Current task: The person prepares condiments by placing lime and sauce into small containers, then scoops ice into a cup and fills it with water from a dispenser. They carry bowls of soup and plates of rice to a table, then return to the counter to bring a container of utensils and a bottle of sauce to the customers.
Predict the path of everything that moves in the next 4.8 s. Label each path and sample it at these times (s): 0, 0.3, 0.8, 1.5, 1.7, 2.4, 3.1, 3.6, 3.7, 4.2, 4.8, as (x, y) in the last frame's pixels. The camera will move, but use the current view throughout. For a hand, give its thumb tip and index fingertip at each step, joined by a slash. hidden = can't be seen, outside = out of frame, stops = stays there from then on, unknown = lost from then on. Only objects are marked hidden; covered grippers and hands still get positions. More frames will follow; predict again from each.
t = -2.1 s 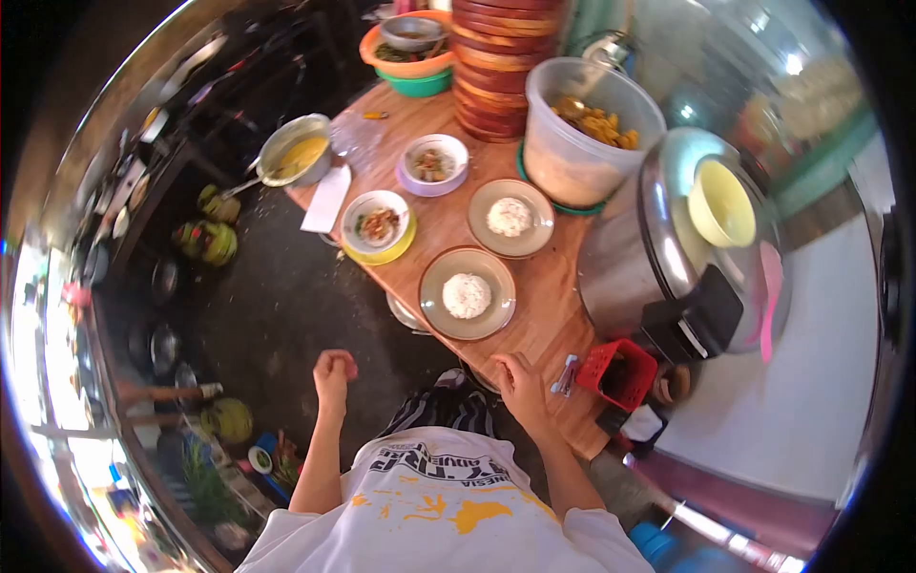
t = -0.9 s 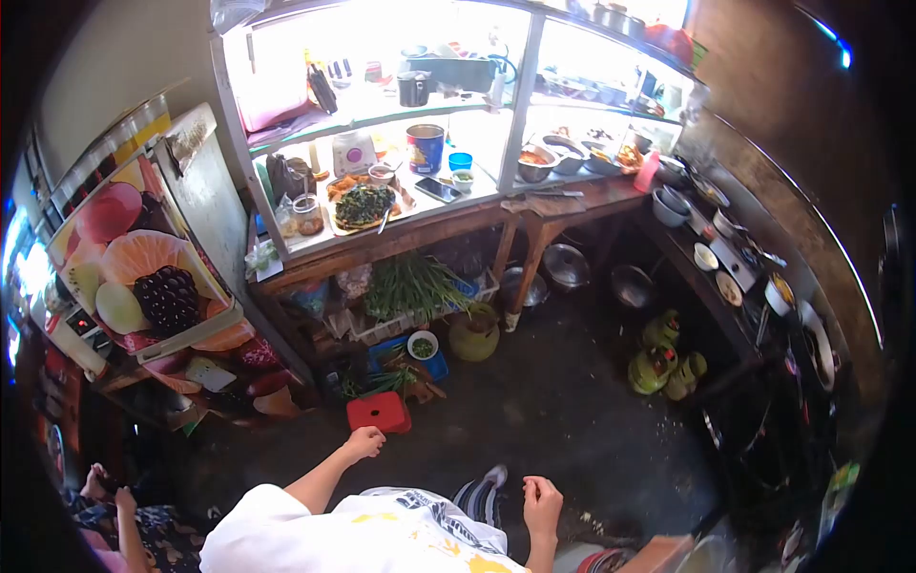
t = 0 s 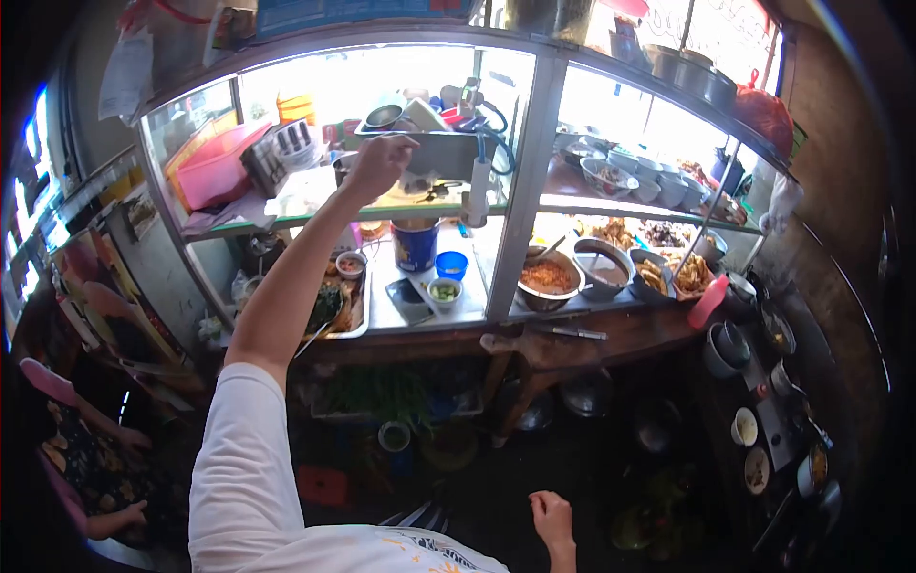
blue divided sauce dish: hidden hidden hidden (448, 66) (425, 76) (453, 330) (408, 381) (358, 400) (354, 400) (345, 395) hidden
blue divided sauce dish: hidden hidden hidden (447, 68) (425, 78) (454, 332) (409, 382) (359, 402) (355, 402) (346, 397) hidden
black smartphone in yellow case: (408, 301) (408, 301) (408, 301) (408, 301) (408, 301) (408, 301) (408, 301) (405, 296) (404, 296) (402, 297) (289, 203)
left hand: (406, 152)/(414, 148) (454, 129)/(457, 125) (463, 139)/(462, 131) (429, 69)/(433, 67) (407, 80)/(410, 77) (440, 337)/(438, 322) (405, 390)/(397, 377) (354, 409)/(345, 396) (349, 409)/(342, 396) (340, 405)/(334, 390) unknown
right hand: (537, 499)/(535, 497) (537, 450)/(534, 450) (532, 397)/(530, 398) (544, 389)/(541, 389) (546, 386)/(542, 386) (464, 325)/(459, 330) (424, 319)/(423, 310) (401, 315)/(423, 292) (400, 317)/(423, 293) (410, 312)/(417, 320) (290, 226)/(324, 212)

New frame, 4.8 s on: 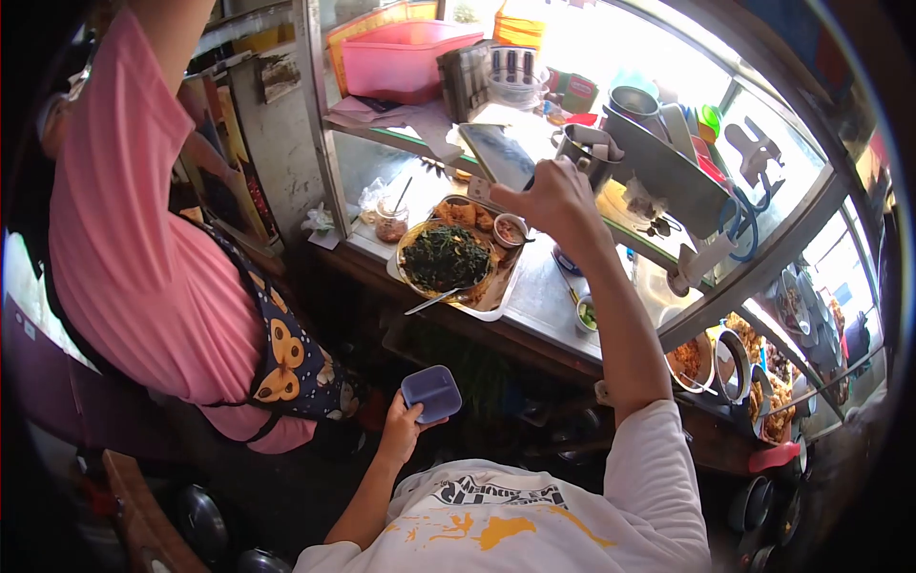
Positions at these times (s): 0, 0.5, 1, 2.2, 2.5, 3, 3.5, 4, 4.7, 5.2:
blue divided sauce dish: hidden hidden (435, 393) (524, 205) (525, 205) (532, 203) (539, 200) (532, 200) (563, 368) (555, 351)
blue divided sauce dish: hidden hidden (435, 396) (523, 207) (525, 208) (532, 205) (539, 202) (532, 203) (563, 371) (555, 354)
stainless steel mug: (588, 155) (588, 155) (588, 155) (556, 116) (544, 121) (553, 116) (567, 112) (572, 122) stops
right hand: (495, 195)/(542, 194) (486, 165)/(517, 171) (490, 174)/(518, 170) (578, 121)/(581, 109) (565, 119)/(568, 109) (572, 113)/(572, 106) (569, 111)/(574, 103) (624, 145)/(626, 137) (581, 355)/(579, 347) (597, 328)/(601, 325)

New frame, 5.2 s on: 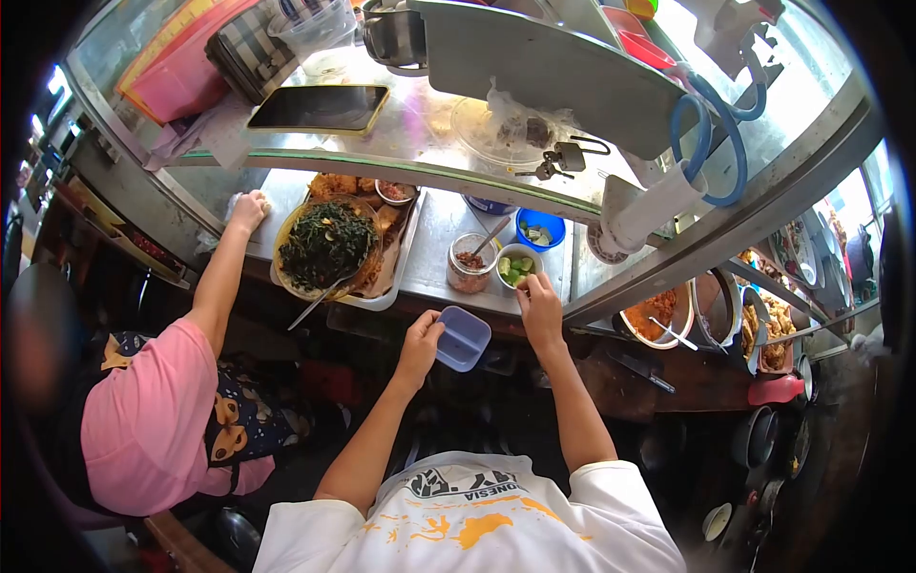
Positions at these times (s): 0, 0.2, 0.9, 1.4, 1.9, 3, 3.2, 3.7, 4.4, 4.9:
blue divided sauce dish: (461, 338) (465, 325) (466, 305) (471, 305) (475, 300) (495, 305) (492, 292) (424, 283) (415, 245) (415, 216)
blue divided sauce dish: (461, 341) (462, 323) (446, 292) (451, 287) (459, 279) (486, 291) (488, 278) (431, 270) (419, 241) (415, 237)
bright blue plastic cup: (540, 228) (540, 228) (538, 226) (561, 178) hidden hidden hidden hidden hidden hidden
large blue tin can: (490, 205) (490, 205) (490, 205) (490, 205) (490, 205) (530, 229) stops
left hand: (443, 324)/(452, 323) (448, 311)/(456, 310) (447, 291)/(446, 272) (455, 291)/(450, 262) (462, 291)/(460, 256) (482, 287)/(490, 278) (480, 274)/(483, 270) (404, 267)/(402, 275) (395, 235)/(392, 241) (390, 206)/(390, 216)
right hand: (519, 290)/(525, 286) (533, 294)/(537, 291) (556, 237)/(567, 241) (565, 178)/(572, 176) (558, 175)/(566, 169) (573, 201)/(578, 189) (563, 208)/(570, 194) (571, 225)/(577, 217) (579, 221)/(578, 221) (576, 233)/(607, 223)

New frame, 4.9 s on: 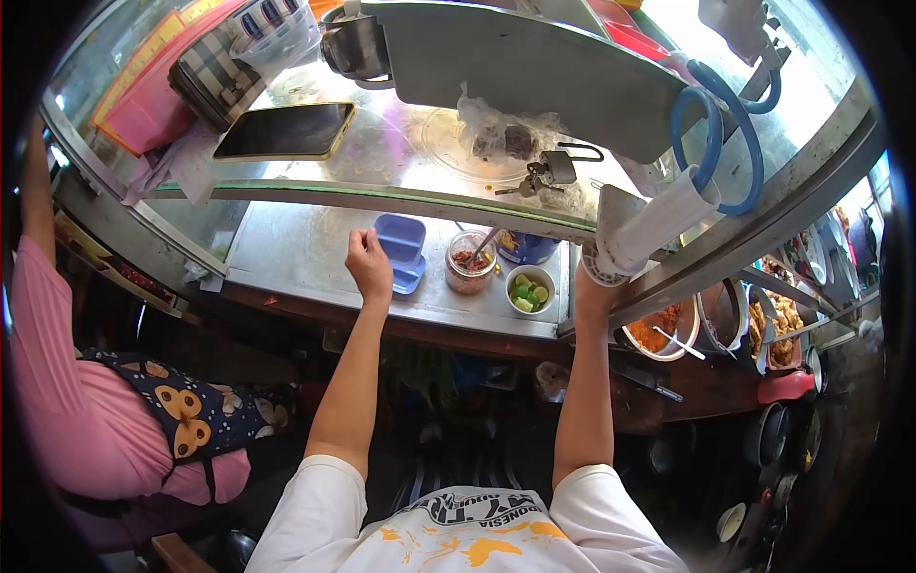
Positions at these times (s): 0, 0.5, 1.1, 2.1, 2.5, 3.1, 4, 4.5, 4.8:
blue divided sauce dish: (399, 238) (453, 231) (449, 231) (473, 230) (476, 232) (479, 233) (477, 232) (447, 258) (438, 308)
left hand: (372, 229)/(373, 239) (426, 205)/(427, 214) (427, 211)/(432, 218) (451, 194)/(455, 193) (457, 195)/(461, 192) (456, 199)/(464, 198) (454, 202)/(460, 203) (423, 242)/(435, 240) (417, 294)/(424, 288)
right hand: (572, 248)/(605, 235) (576, 238)/(590, 232) (552, 223)/(553, 209) (582, 240)/(605, 235) (593, 246)/(613, 245) (596, 264)/(587, 259) (606, 277)/(608, 269) (559, 238)/(564, 242) (524, 281)/(534, 278)

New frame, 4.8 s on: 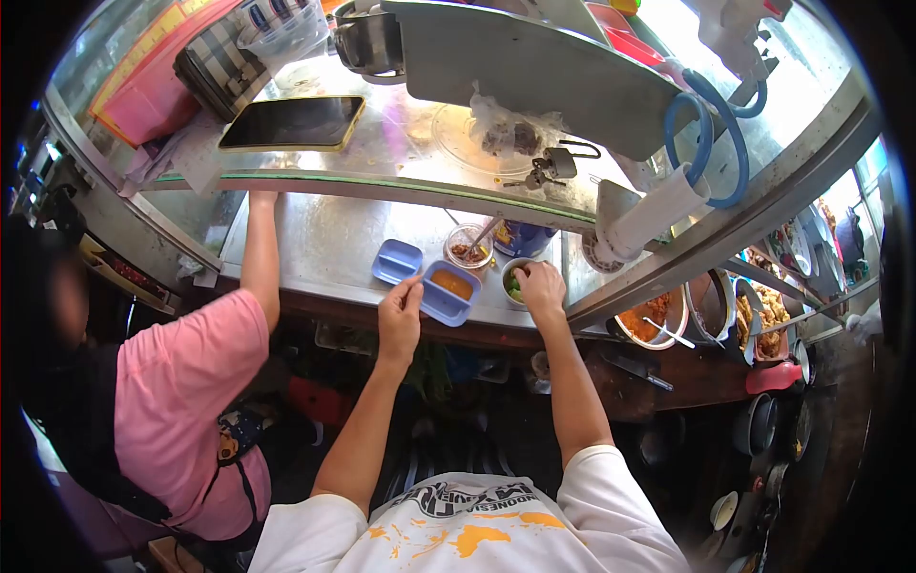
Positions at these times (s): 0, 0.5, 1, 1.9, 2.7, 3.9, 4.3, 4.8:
blue divided sauce dish: (448, 294) (448, 309) (421, 319) (398, 290) (435, 278) stops
blue divided sauce dish: (396, 262) (396, 262) (396, 262) (480, 352) (486, 345) (445, 244) (456, 227) (466, 221)
lime wedge: hidden (497, 285) (435, 332) (409, 306) (426, 295) stops
left hand: (418, 285)/(424, 279) (430, 309)/(434, 298) (409, 320)/(412, 307) (382, 295)/(385, 291) (451, 325)/(463, 323) (422, 247)/(434, 239) (428, 212)/(444, 209) (441, 197)/(458, 198)
right hand: (519, 273)/(528, 270) (499, 286)/(503, 283) (455, 300)/(459, 295) (505, 364)/(507, 375) (504, 358)/(507, 370) (554, 225)/(560, 213) (564, 234)/(571, 223) (566, 243)/(606, 229)

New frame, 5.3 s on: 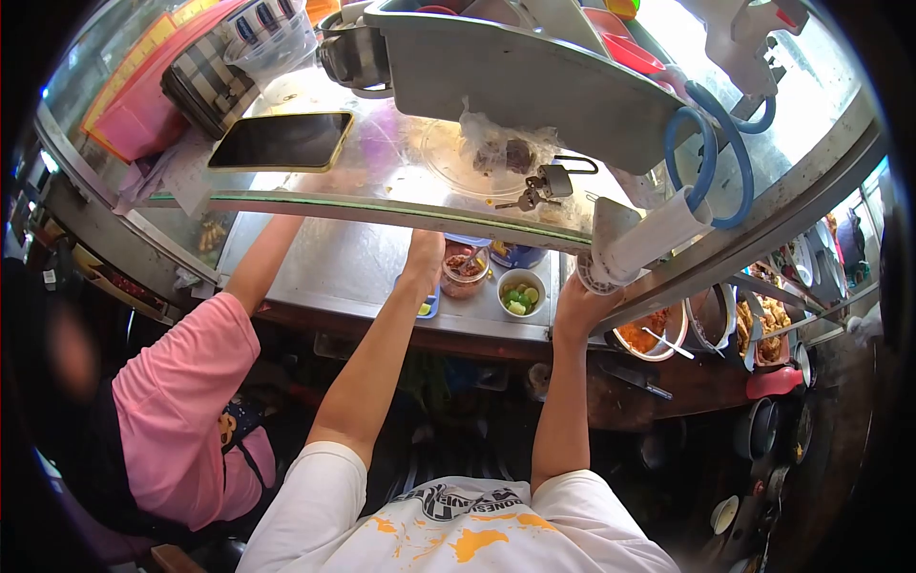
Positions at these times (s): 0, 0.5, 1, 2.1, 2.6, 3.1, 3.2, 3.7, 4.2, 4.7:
blue divided sauce dish: (428, 302) (428, 302) (428, 302) (428, 302) (428, 302) (428, 302) (428, 302) (428, 302) (428, 302) (371, 316)
blue divided sauce dish: (467, 239) (470, 242) (468, 243) (443, 283) (440, 326) (439, 336) (439, 335) (444, 338) (399, 376) (377, 398)
lime wedge: hidden hidden hidden hidden hidden hidden hidden (446, 352) (403, 385) (381, 408)
left hand: (444, 210)/(462, 214) (454, 205)/(469, 210) (450, 208)/(468, 216) (409, 272)/(431, 279) (413, 318)/(433, 323) (414, 327)/(432, 328) (415, 327)/(433, 327) (418, 333)/(434, 330) (373, 372)/(389, 366) (351, 396)/(368, 389)
right hand: (579, 257)/(595, 253) (585, 271)/(575, 266) (565, 289)/(558, 278) (548, 267)/(550, 263) (535, 294)/(538, 286) (537, 296)/(539, 289) (536, 294)/(539, 287) (458, 343)/(461, 336) (433, 297)/(439, 296) (431, 297)/(436, 301)

